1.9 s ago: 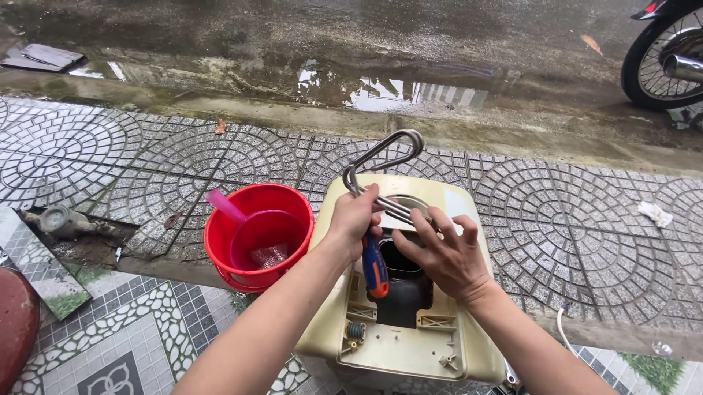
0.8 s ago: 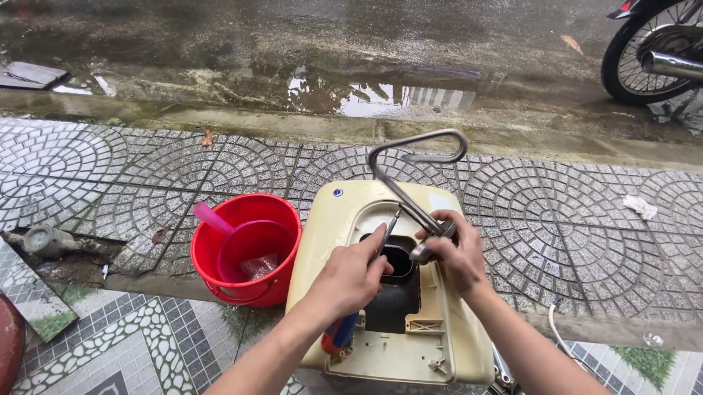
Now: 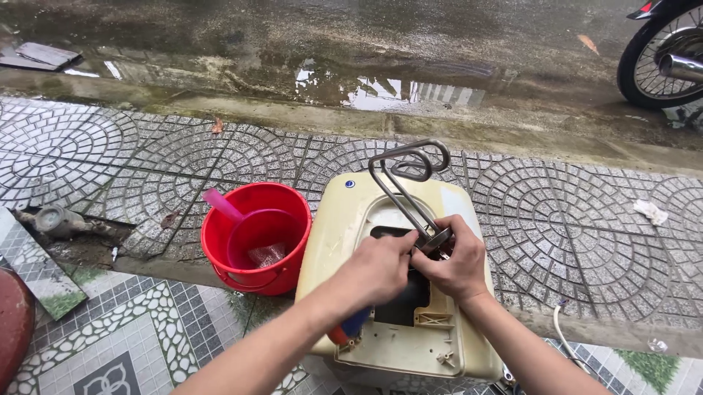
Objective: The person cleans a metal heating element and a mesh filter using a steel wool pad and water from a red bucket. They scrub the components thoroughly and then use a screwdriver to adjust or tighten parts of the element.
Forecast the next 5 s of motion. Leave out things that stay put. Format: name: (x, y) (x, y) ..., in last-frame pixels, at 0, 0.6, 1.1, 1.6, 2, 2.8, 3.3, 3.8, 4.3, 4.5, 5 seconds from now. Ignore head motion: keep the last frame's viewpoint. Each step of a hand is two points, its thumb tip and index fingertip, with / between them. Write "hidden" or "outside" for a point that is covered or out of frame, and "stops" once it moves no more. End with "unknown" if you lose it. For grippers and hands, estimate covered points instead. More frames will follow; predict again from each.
metal heating element: (389, 187) (388, 185) (381, 186) (383, 185) (406, 175) (444, 168) (432, 172) (431, 170) (430, 176) (427, 177) (413, 180)
blue and orange screwdriver: (360, 313) (358, 285) (357, 274) (350, 277) (356, 318) (406, 287) (415, 269) stops
pink plastic water scoop: (254, 228) (254, 228) (254, 228) (254, 228) (254, 228) (254, 228) (254, 228) (252, 226) (260, 233) (269, 227) (270, 230)
left hand: (407, 253)/(422, 249) (401, 236)/(401, 246) (396, 229)/(394, 244) (391, 235)/(389, 241) (399, 267)/(406, 269) (421, 253)/(399, 218) (233, 226)/(247, 198) (292, 243)/(294, 237) (299, 271)/(302, 259) (307, 270)/(309, 262) (310, 273)/(311, 275)
right hand: (412, 247)/(434, 229) (416, 248)/(448, 222) (414, 247)/(443, 220) (415, 246)/(447, 220) (428, 237)/(458, 217) (487, 224)/(470, 210) (479, 225)/(466, 216) (485, 226)/(467, 213) (486, 229)/(473, 212) (486, 232)/(472, 214) (475, 232)/(461, 210)

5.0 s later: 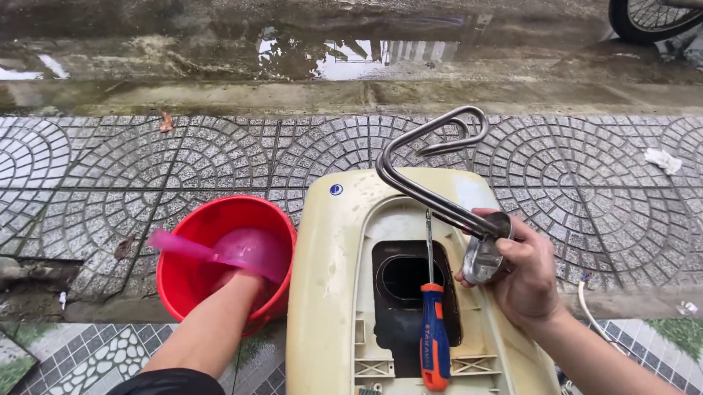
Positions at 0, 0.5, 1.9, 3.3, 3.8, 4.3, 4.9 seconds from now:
metal heating element: (406, 183) (386, 184) (354, 193) (362, 220) (388, 215) (409, 204) (411, 197)
silver mesh scouring pad: hidden (252, 288) (426, 247) (346, 223) (378, 215) (374, 219) (385, 198)
left hand: (296, 292)/(298, 292) (253, 276)/(270, 264) (417, 236)/(408, 236) (354, 207)/(345, 195) (364, 189)/(378, 156) (366, 212)/(366, 201) (367, 196)/(368, 194)
right hand: (500, 250)/(475, 215) (450, 256)/(463, 217) (429, 256)/(446, 214) (435, 262)/(448, 214) (423, 271)/(444, 237) (411, 288)/(413, 272) (412, 293)/(441, 272)

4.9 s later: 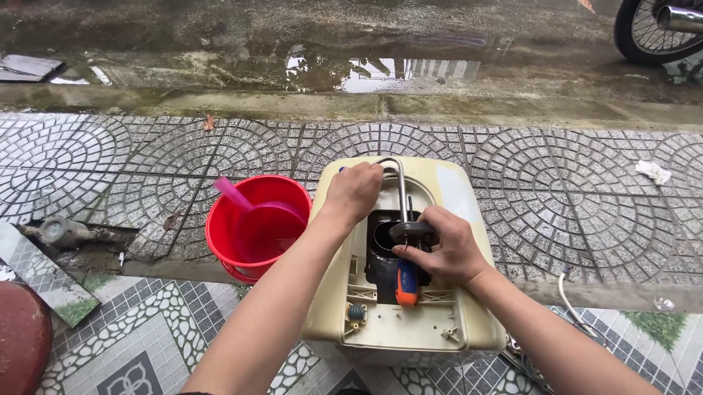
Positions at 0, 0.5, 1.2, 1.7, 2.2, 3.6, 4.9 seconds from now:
metal heating element: (400, 173) (373, 170) (384, 167) (383, 169) (383, 168) (383, 164) (379, 176)
silver mesh scouring pad: (381, 176) (362, 179) (394, 209) (359, 202) (387, 228) (390, 199) (366, 170)
left hand: (371, 179)/(372, 179) (357, 184)/(366, 190) (393, 203)/(390, 214) (360, 198)/(361, 183) (369, 226)/(386, 221) (378, 190)/(398, 189) (349, 161)/(358, 167)
right hand: (397, 246)/(420, 231) (407, 231)/(404, 221) (406, 234)/(403, 223) (404, 233)/(400, 225) (400, 232)/(402, 230) (402, 230)/(402, 226) (402, 235)/(404, 235)

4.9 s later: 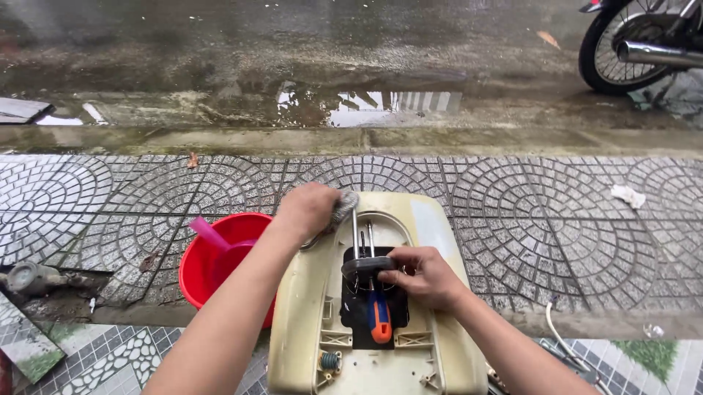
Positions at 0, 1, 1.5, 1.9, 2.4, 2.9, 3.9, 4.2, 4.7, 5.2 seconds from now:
metal heating element: (354, 213) (350, 217) (349, 212) (356, 212) (347, 213) (362, 208) (366, 205) (362, 205) (360, 209) (365, 211)
silver mesh scouring pad: (343, 206) (345, 233) (351, 248) (347, 205) (304, 238) (347, 210) (358, 261) (358, 259) (374, 253) (397, 257)
left hand: (326, 199)/(336, 203) (348, 223)/(349, 230) (352, 242)/(351, 251) (339, 197)/(338, 198) (276, 237)/(271, 237) (332, 213)/(334, 219) (341, 268)/(347, 259) (350, 271)/(352, 259) (348, 217)/(369, 218) (392, 232)/(386, 231)
right hand: (379, 273)/(381, 272) (376, 276)/(381, 275) (378, 275)/(381, 275) (382, 273)/(387, 274) (378, 276)/(383, 275) (383, 274)/(389, 276) (387, 271)/(394, 273) (387, 268)/(393, 270) (413, 227)/(402, 222) (420, 240)/(409, 236)

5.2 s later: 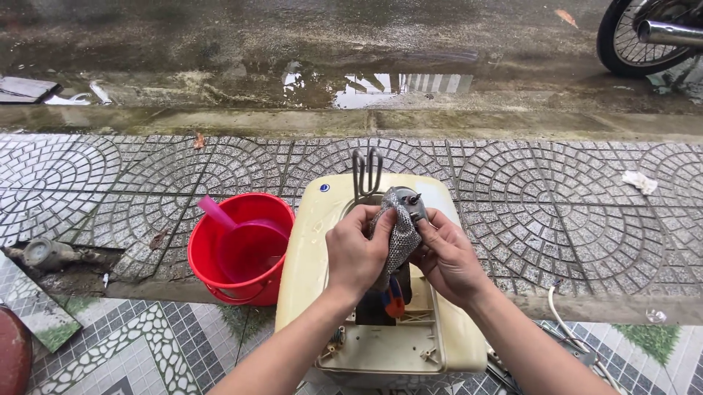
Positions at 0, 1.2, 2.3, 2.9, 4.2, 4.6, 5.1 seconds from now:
metal heating element: (368, 191) (398, 173) (385, 179) (405, 182) (410, 189) (407, 188) (398, 182)
silver mesh scouring pad: (399, 236) (355, 241) (360, 257) (364, 237) (362, 260) (360, 266) (355, 255)
left hand: (394, 211)/(389, 210) (377, 216)/(359, 199) (354, 218)/(356, 223) (352, 204)/(367, 196) (353, 239)/(369, 227) (369, 232)/(370, 240) (353, 219)/(358, 229)
right hand: (422, 220)/(411, 216) (390, 234)/(398, 216) (389, 252)/(392, 234) (388, 239)/(397, 220) (378, 252)/(368, 241) (376, 253)/(368, 248) (375, 247)/(372, 242)

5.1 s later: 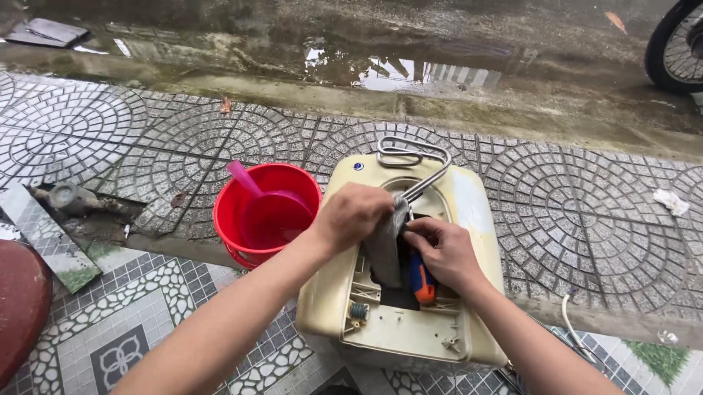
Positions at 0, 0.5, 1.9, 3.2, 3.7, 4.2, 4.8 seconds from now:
metal heating element: (442, 170) (432, 166) (417, 159) (454, 205) (478, 201) (500, 199) (474, 209)
silver mesh scouring pad: (387, 238) (382, 246) (380, 255) (403, 180) (435, 207) (441, 213) (399, 222)
left hand: (390, 202)/(393, 212) (389, 211)/(387, 217) (400, 220)/(395, 216) (416, 132)/(411, 127) (420, 220)/(424, 214) (427, 232)/(443, 198) (444, 254)/(451, 248)
right hand: (409, 233)/(406, 227) (407, 230)/(403, 227) (434, 223)/(404, 180) (435, 228)/(447, 206) (460, 222)/(468, 204) (476, 219)/(489, 206) (459, 230)/(466, 223)

